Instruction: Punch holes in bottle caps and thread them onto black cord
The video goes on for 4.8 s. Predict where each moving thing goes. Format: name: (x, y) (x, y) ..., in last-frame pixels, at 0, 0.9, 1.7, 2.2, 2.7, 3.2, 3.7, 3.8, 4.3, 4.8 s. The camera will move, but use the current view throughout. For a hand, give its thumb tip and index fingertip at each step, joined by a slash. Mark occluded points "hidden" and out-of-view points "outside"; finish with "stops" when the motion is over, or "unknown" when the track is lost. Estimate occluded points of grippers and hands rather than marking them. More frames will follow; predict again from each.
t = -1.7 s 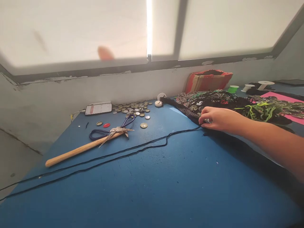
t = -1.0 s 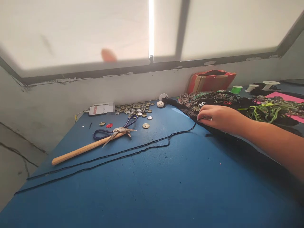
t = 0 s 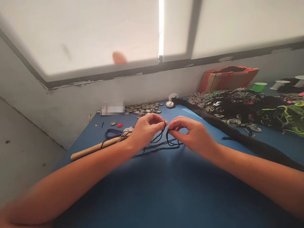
black cord: (164, 144) (160, 144) (158, 141) (158, 143) (157, 144) (157, 142) (153, 139) (153, 136) (152, 138) (154, 112)
left hand: (168, 123)/(164, 124) (153, 110)/(158, 114) (148, 119)/(156, 120) (166, 128)/(164, 131) (158, 119)/(158, 126) (156, 123)/(154, 122) (152, 119)/(149, 122) (150, 117)/(146, 121) (150, 125)/(151, 121) (155, 118)/(155, 123)
right hand: (169, 132)/(169, 131) (170, 133)/(170, 133) (175, 124)/(174, 123) (176, 124)/(173, 123) (180, 130)/(173, 126) (182, 128)/(176, 124) (185, 124)/(185, 122) (187, 122)/(187, 120) (190, 113)/(189, 110) (236, 68)/(248, 66)

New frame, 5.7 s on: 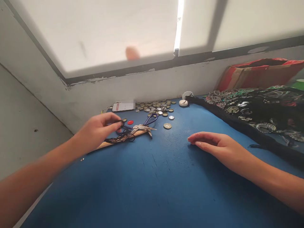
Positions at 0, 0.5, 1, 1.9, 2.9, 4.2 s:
black cord: (119, 136) (87, 154) (103, 133) (117, 115) stops
left hand: (123, 125)/(122, 126) (96, 129)/(94, 132) unknown
right hand: (194, 143)/(189, 141) (194, 143)/(189, 142) (193, 143)/(188, 144) (223, 110)/(220, 108) (223, 106)/(218, 108) (227, 117)/(223, 116)

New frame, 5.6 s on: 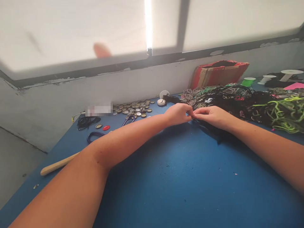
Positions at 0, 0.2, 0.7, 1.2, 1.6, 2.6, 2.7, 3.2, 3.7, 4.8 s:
black cord: hidden hidden hidden (191, 121) (189, 124) (186, 129) (186, 130) (166, 128) (119, 129) (113, 144)
left hand: (189, 117)/(192, 117) (187, 118)/(190, 118) (185, 120)/(187, 122) (184, 123)/(187, 125) (180, 126)/(183, 127) (184, 133)/(175, 133) (184, 135)/(174, 134) (163, 130)/(152, 129) (105, 124)/(98, 128) (94, 136)/(95, 134)
right hand: (193, 116)/(193, 119) (192, 117)/(193, 119) (190, 119)/(190, 117) (188, 117)/(188, 115) (188, 118)/(187, 113) (188, 120)/(185, 113) (188, 121)/(185, 114) (188, 121)/(185, 114) (189, 120)/(186, 113) (148, 137)/(152, 137)

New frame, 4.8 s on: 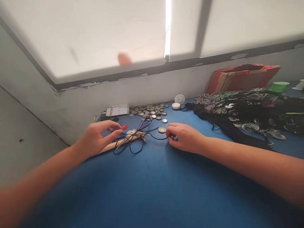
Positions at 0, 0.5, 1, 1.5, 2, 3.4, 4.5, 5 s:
black cord: (135, 141) (148, 153) (154, 148) (147, 159) (146, 162) (148, 160) stops
metal bottle cap: (162, 130) (162, 130) (162, 130) (162, 130) (165, 140) (165, 138) (166, 140) (168, 140)
left hand: (121, 132)/(121, 131) (169, 126)/(166, 138) (165, 130)/(168, 142) (158, 129)/(158, 133) (162, 133)/(163, 139) (164, 132)/(162, 138) (168, 135)/(165, 140) (168, 136)/(168, 140)
right hand: (166, 138)/(170, 138) (172, 135)/(170, 138) (169, 136)/(165, 137) (164, 137)/(158, 127) (167, 136)/(160, 127) (170, 134)/(165, 128) (166, 135)/(160, 135) (166, 134)/(160, 129)

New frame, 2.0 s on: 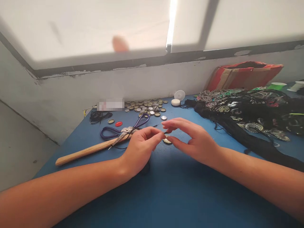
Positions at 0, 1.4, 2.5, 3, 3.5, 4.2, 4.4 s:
left hand: (165, 133)/(166, 140) (168, 131)/(164, 138) (173, 135)/(167, 140) (173, 137)/(172, 141) (169, 133)/(166, 139) (174, 140)/(173, 140) (173, 138)/(170, 142)
right hand: (171, 136)/(163, 125) (175, 134)/(170, 126) (170, 135)/(162, 134) (170, 134)/(163, 127) (172, 138)/(165, 123) (173, 135)/(163, 124) (173, 133)/(163, 124)

